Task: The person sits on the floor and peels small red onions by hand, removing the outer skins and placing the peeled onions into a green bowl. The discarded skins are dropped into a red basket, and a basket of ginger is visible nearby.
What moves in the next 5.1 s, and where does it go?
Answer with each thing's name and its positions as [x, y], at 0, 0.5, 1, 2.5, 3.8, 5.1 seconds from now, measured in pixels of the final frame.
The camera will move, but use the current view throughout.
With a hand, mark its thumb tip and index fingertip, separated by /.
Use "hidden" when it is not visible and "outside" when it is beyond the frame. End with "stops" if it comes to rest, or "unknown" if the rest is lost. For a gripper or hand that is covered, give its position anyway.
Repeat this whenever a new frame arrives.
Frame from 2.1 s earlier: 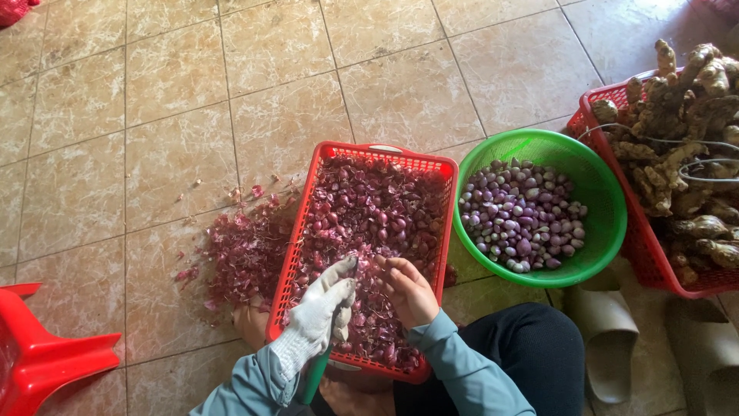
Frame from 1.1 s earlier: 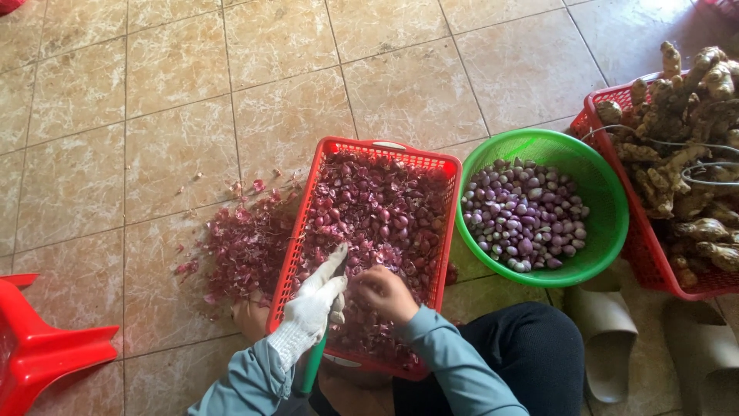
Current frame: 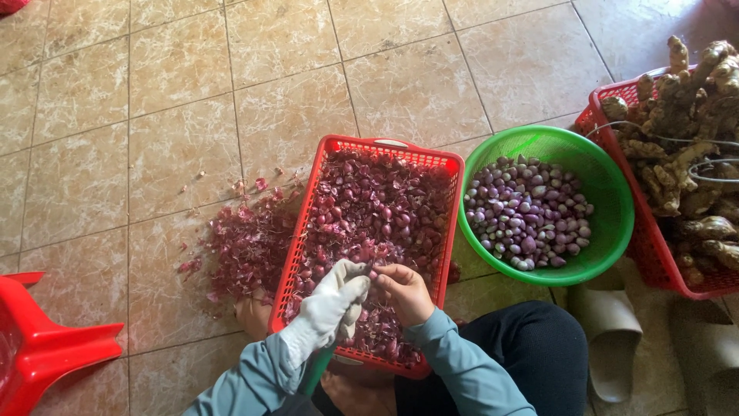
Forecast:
left hand: [365, 278]/[365, 275] [371, 286]/[373, 272] [367, 289]/[371, 256] [371, 299]/[377, 262] [369, 301]/[381, 268] [368, 288]/[378, 262]

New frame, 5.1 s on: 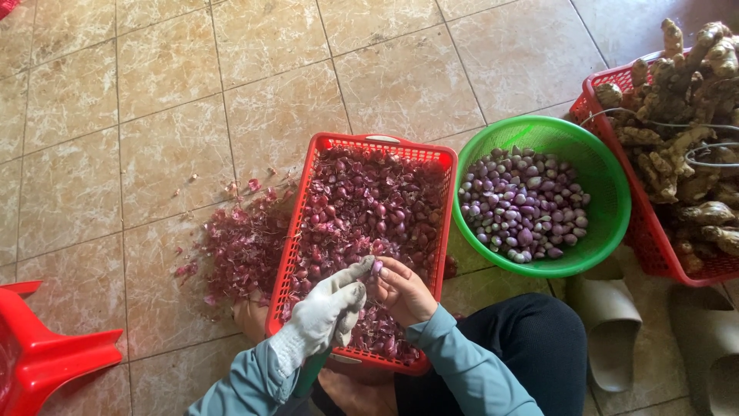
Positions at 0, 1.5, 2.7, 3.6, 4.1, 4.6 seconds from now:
left hand: [362, 286]/[373, 259] [361, 285]/[373, 261] [359, 289]/[365, 252] [345, 277]/[350, 248] [353, 279]/[351, 250] [351, 277]/[348, 249]
right hand: [382, 272]/[377, 261] [382, 271]/[377, 255] [383, 272]/[378, 254] [461, 233]/[437, 218] [376, 283]/[370, 272] [347, 311]/[343, 311]

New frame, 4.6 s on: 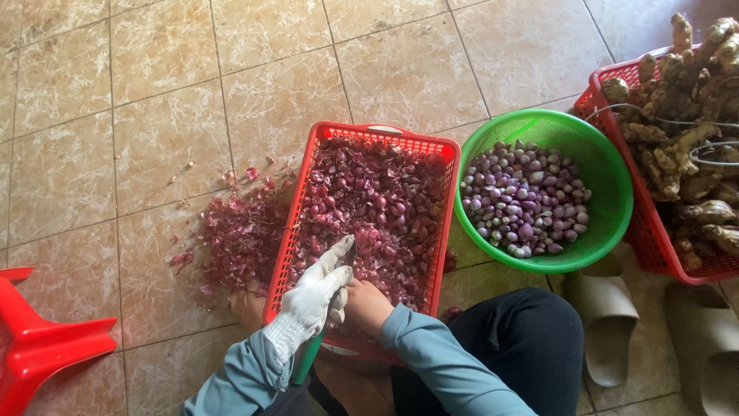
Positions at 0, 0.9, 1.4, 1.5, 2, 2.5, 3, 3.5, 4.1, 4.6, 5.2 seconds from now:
left hand: [350, 271]/[347, 242] [360, 292]/[363, 255] [363, 275]/[364, 257] [364, 281]/[368, 261] [367, 287]/[368, 248] [358, 286]/[359, 251] [351, 272]/[354, 244] [365, 283]/[365, 258] [367, 287]/[375, 255] [367, 288]/[375, 255] [351, 274]/[359, 246]
right hand: [344, 305]/[340, 304] [370, 262]/[373, 249] [371, 267]/[372, 252] [374, 266]/[370, 250] [378, 259]/[376, 247] [371, 265]/[370, 249] [373, 261]/[377, 244] [363, 278]/[372, 266] [381, 265]/[383, 258] [380, 267]/[380, 255] [379, 261]/[380, 246]

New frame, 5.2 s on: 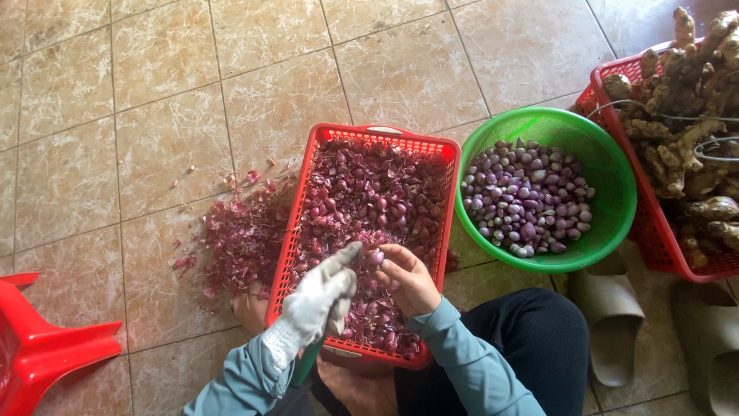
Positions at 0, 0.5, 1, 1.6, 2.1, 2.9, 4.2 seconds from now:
green-handled knife: [326, 320] [337, 311] [336, 311] [339, 310] [339, 310] [326, 315] [330, 318]
left hand: [351, 274]/[359, 246] [369, 288]/[373, 251] [365, 288]/[367, 253] [367, 285]/[371, 251] [370, 284]/[375, 253] [354, 275]/[359, 243] [358, 284]/[367, 251]

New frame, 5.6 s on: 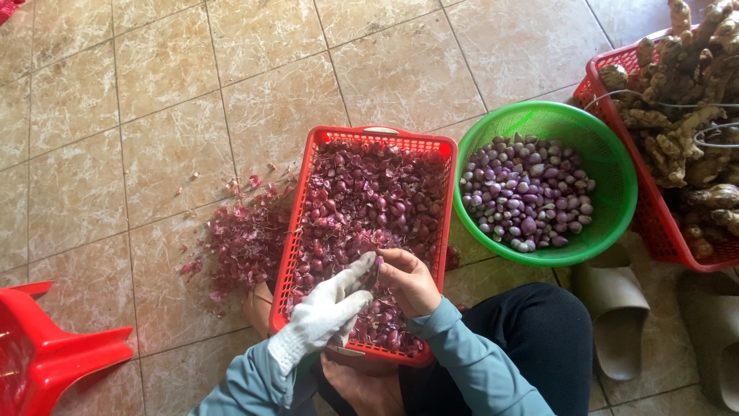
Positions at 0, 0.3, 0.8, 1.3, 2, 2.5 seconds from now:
left hand: [366, 295]/[369, 253] [359, 285]/[361, 248] [355, 283]/[357, 244] [353, 281]/[357, 245] [363, 287]/[369, 253] [356, 285]/[361, 245]

